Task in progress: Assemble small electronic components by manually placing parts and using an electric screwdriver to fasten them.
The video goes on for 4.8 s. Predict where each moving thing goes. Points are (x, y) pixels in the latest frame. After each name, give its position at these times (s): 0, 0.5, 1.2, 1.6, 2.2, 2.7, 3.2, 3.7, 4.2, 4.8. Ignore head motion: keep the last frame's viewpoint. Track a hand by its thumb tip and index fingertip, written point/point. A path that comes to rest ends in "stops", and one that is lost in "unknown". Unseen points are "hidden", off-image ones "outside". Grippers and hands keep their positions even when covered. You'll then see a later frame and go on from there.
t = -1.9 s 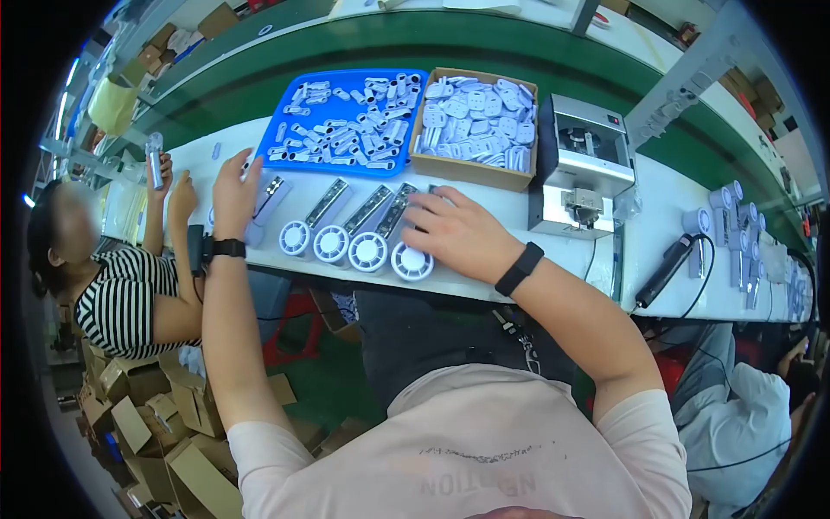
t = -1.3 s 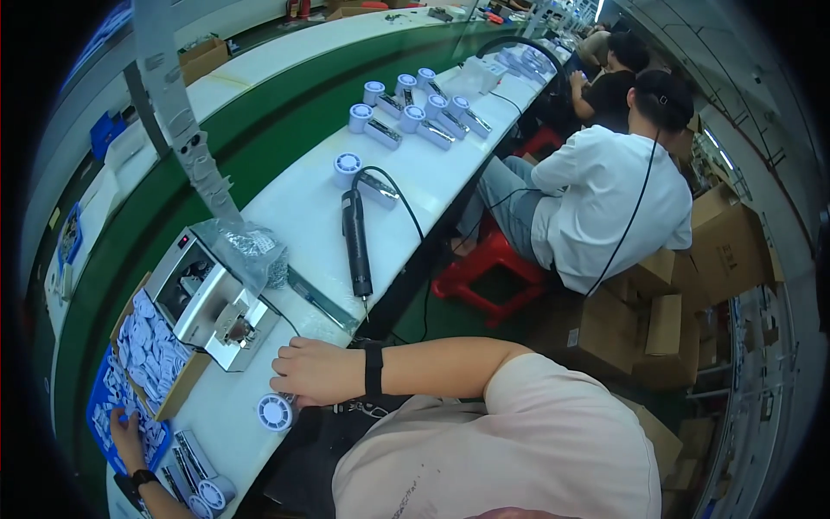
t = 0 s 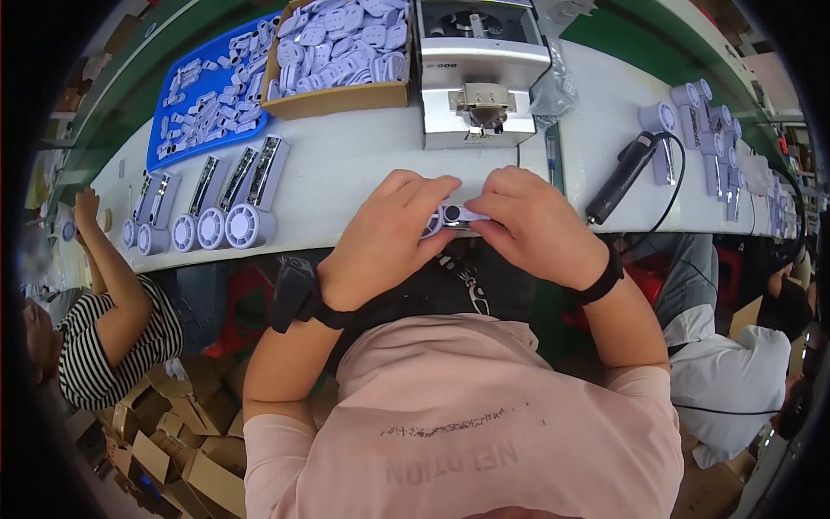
lavender handheld fan: (454, 221) (457, 220) (447, 222) (452, 220) (454, 225) (461, 223) (472, 236) (473, 237) (456, 229) (415, 244)
small lavender cover with black button: (463, 214) hidden hidden (473, 207) (465, 220) (464, 223) (470, 239) hidden hidden hidden
left hand: (446, 236)/(458, 193) (447, 236)/(452, 201) (450, 234)/(456, 198) (451, 234)/(456, 192) (453, 236)/(454, 212) (450, 236)/(453, 216) (452, 244)/(458, 218) (454, 262)/(463, 221) (442, 248)/(453, 208) (406, 259)/(411, 219)
right hand: (487, 228)/(480, 213) (515, 235)/(495, 212) (493, 226)/(467, 217) (496, 215)/(471, 200) (486, 232)/(475, 215) (487, 240)/(503, 225) (482, 253)/(480, 223) (479, 261)/(468, 219) (472, 248)/(461, 211) (473, 252)/(466, 203)

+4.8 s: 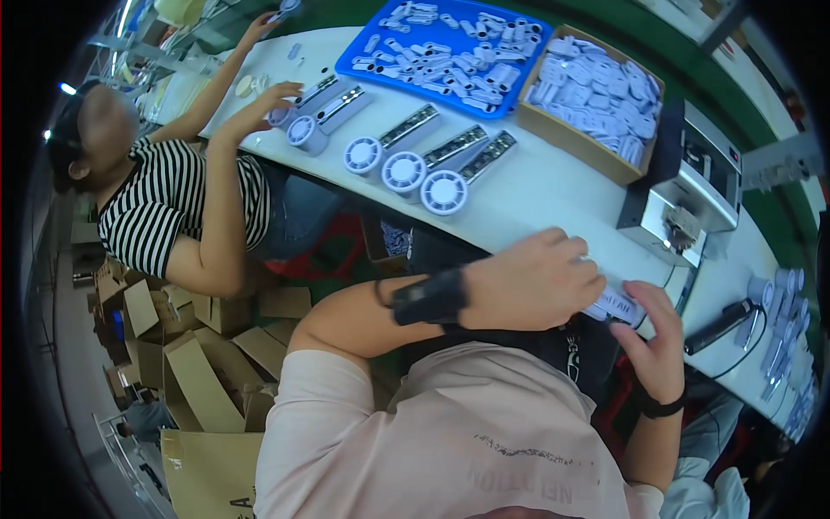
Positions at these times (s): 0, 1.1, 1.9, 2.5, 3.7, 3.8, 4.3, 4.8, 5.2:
lavender handheld fan: (607, 304) (317, 89) (313, 98) (310, 106) stops
lavender handheld fan: (464, 175) (625, 283) (617, 279) (628, 287) (622, 295) (620, 309) (620, 311) (616, 309) (547, 196)
small lavender cover with black button: hidden hidden hidden (653, 296) (623, 297) (619, 313) hidden hidden hidden
left hand: (567, 304)/(595, 277) (326, 93)/(327, 73) (462, 47)/(465, 41) (614, 297)/(644, 267) (611, 300)/(630, 289) (609, 312)/(631, 292) (601, 324)/(620, 300) (595, 313)/(610, 299) (526, 209)/(543, 186)
right hand: (618, 328)/(634, 289) (624, 310)/(635, 281) (641, 325)/(669, 294) (654, 310)/(666, 292) (623, 314)/(632, 291) (620, 328)/(629, 302) (617, 331)/(627, 299) (613, 327)/(627, 295) (647, 310)/(664, 272)

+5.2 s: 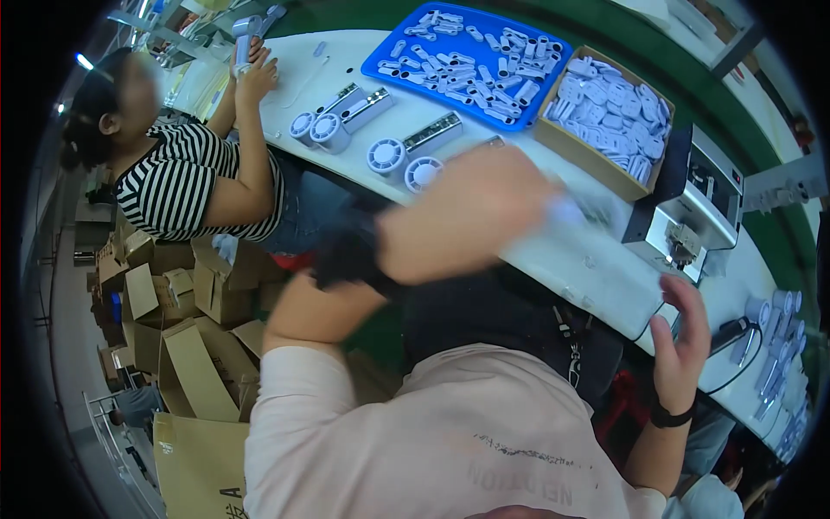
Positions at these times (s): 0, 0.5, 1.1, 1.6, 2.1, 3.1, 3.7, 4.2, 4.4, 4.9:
lavender handheld fan: (558, 208) (329, 84) hidden hidden hidden (420, 99) hidden hidden hidden hidden
lavender handheld fan: (434, 170) (447, 170) (628, 293) (630, 299) (630, 299) (627, 305) (628, 303) (631, 309) (634, 300) (622, 297)
small lavender cover with black button: hidden hidden hidden hidden (497, 86) (637, 308) (656, 327) (626, 296) (619, 284) (611, 290)
left hand: (536, 220)/(553, 198) (332, 84)/(329, 75) (436, 84)/(441, 73) (439, 72)/(446, 68) (485, 84)/(500, 70) (619, 312)/(639, 291) (616, 311)/(637, 292) (613, 311)/(632, 294) (618, 293)/(634, 275) (609, 296)/(627, 282)
right hand: (646, 319)/(663, 283) (479, 181)/(464, 151) (623, 311)/(634, 283) (652, 336)/(677, 314) (653, 331)/(674, 309) (642, 323)/(651, 313) (652, 334)/(661, 322) (647, 328)/(652, 307) (639, 325)/(639, 304) (632, 322)/(630, 309)

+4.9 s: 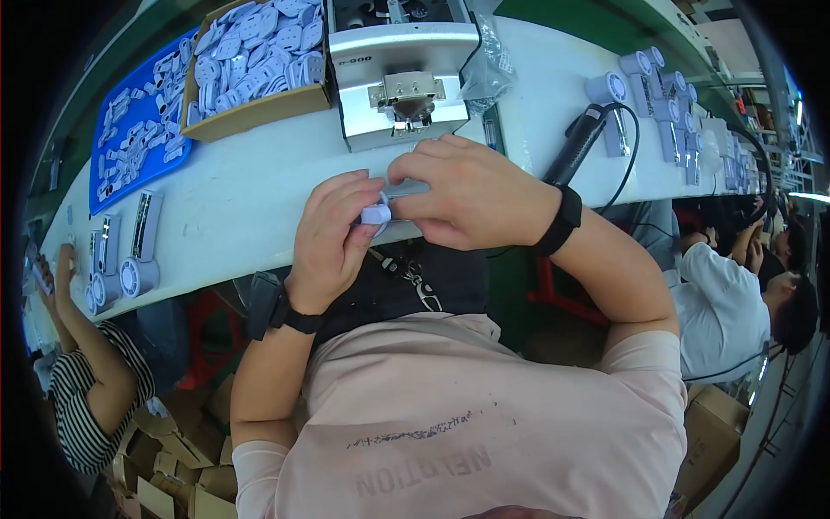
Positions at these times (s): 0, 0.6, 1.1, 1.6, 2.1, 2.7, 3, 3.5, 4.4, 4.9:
lavender handheld fan: (393, 210) (416, 208) (413, 210) (402, 209) (397, 216) (395, 213) (398, 210) (412, 208) (400, 205) (412, 207)
small lavender cover with black button: (373, 214) (380, 212) (383, 208) (382, 203) (378, 204) (378, 209) (377, 207) (371, 203) (412, 207) (417, 206)
thin hand screwdriver: (492, 132) (492, 132) (520, 137) (422, 180) (380, 177) (356, 173) (357, 166) (497, 147) stops
left hand: (381, 218)/(382, 192) (384, 218)/(386, 192) (388, 215)/(385, 187) (386, 212)/(384, 186) (386, 211)/(382, 188) (380, 217)/(373, 196) (378, 216)/(373, 194) (378, 219)/(370, 197) (403, 224)/(406, 192) (403, 221)/(409, 199)
right hand: (432, 222)/(414, 214) (493, 150)/(505, 151) (516, 156)/(522, 159) (426, 192)/(422, 172) (397, 195)/(392, 169) (380, 189)/(376, 172) (380, 185)/(375, 168) (516, 147)/(525, 134) (436, 217)/(432, 198) (439, 222)/(432, 200)

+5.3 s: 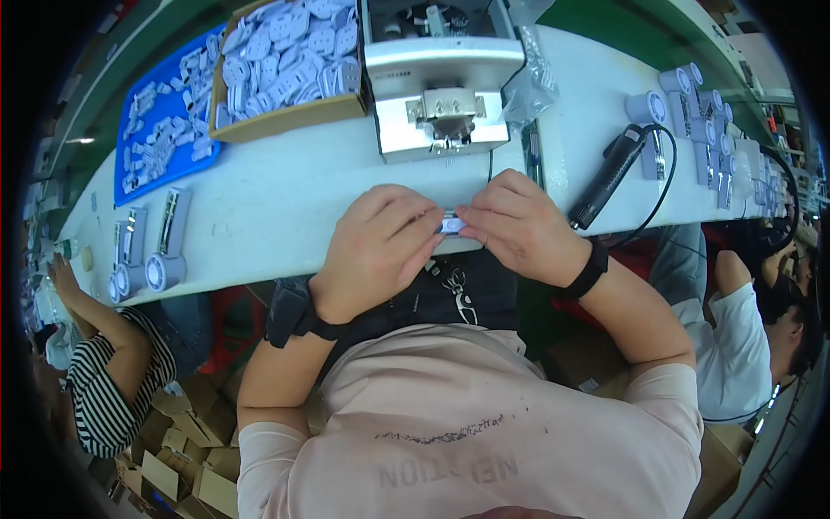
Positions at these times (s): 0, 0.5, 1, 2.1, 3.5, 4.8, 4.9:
lavender handheld fan: (450, 223) (449, 240) (451, 241) (144, 235) (148, 248) stops
small lavender cover with black button: hidden hidden hidden hidden hidden (358, 276) (402, 238)
left hand: (434, 238)/(440, 219) (435, 243)/(442, 209) (442, 264)/(449, 231) (150, 239)/(137, 227) (311, 223)/(304, 195) (339, 287)/(321, 252) (250, 250)/(214, 223)
right hand: (471, 238)/(469, 222) (471, 253)/(465, 228) (464, 256)/(460, 224) (508, 315)/(510, 296) (504, 323)/(509, 321) (379, 279)/(364, 266) (415, 249)/(405, 234)

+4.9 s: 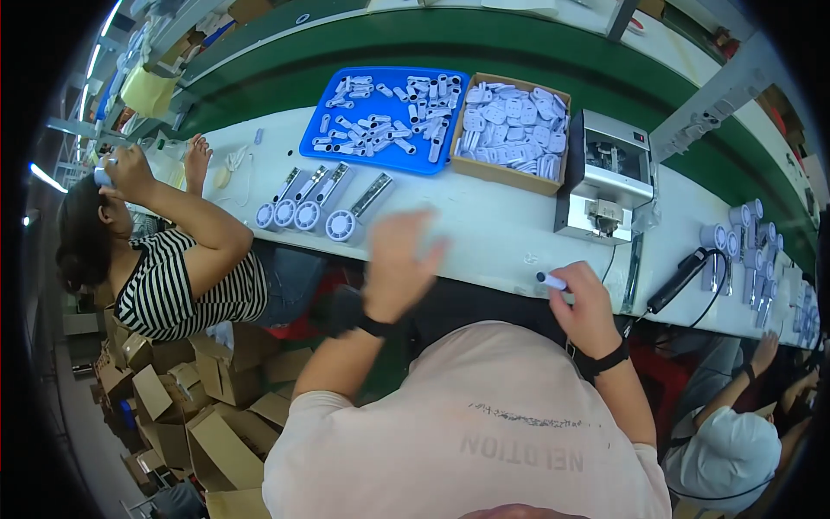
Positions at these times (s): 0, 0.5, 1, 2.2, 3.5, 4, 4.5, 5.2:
lavender handheld fan: (357, 210) (496, 255) (536, 269) (548, 273) (544, 293) (336, 203) (350, 204) (350, 204)
small lavender cover with black button: (552, 280) (581, 273) (542, 267) (543, 276) hidden hidden hidden hidden
left hand: (447, 245)/(432, 213) (483, 265)/(495, 245) (528, 277)/(541, 253) (527, 284)/(538, 272) (527, 299)/(541, 278) (336, 218)/(331, 197) (439, 235)/(442, 210) (473, 248)/(482, 232)
right hand: (557, 290)/(556, 278) (585, 286)/(585, 273) (556, 283)/(554, 268) (552, 288)/(557, 274) (553, 306)/(554, 277) (553, 292)/(556, 267) (588, 262)/(589, 252) (601, 263)/(607, 259)

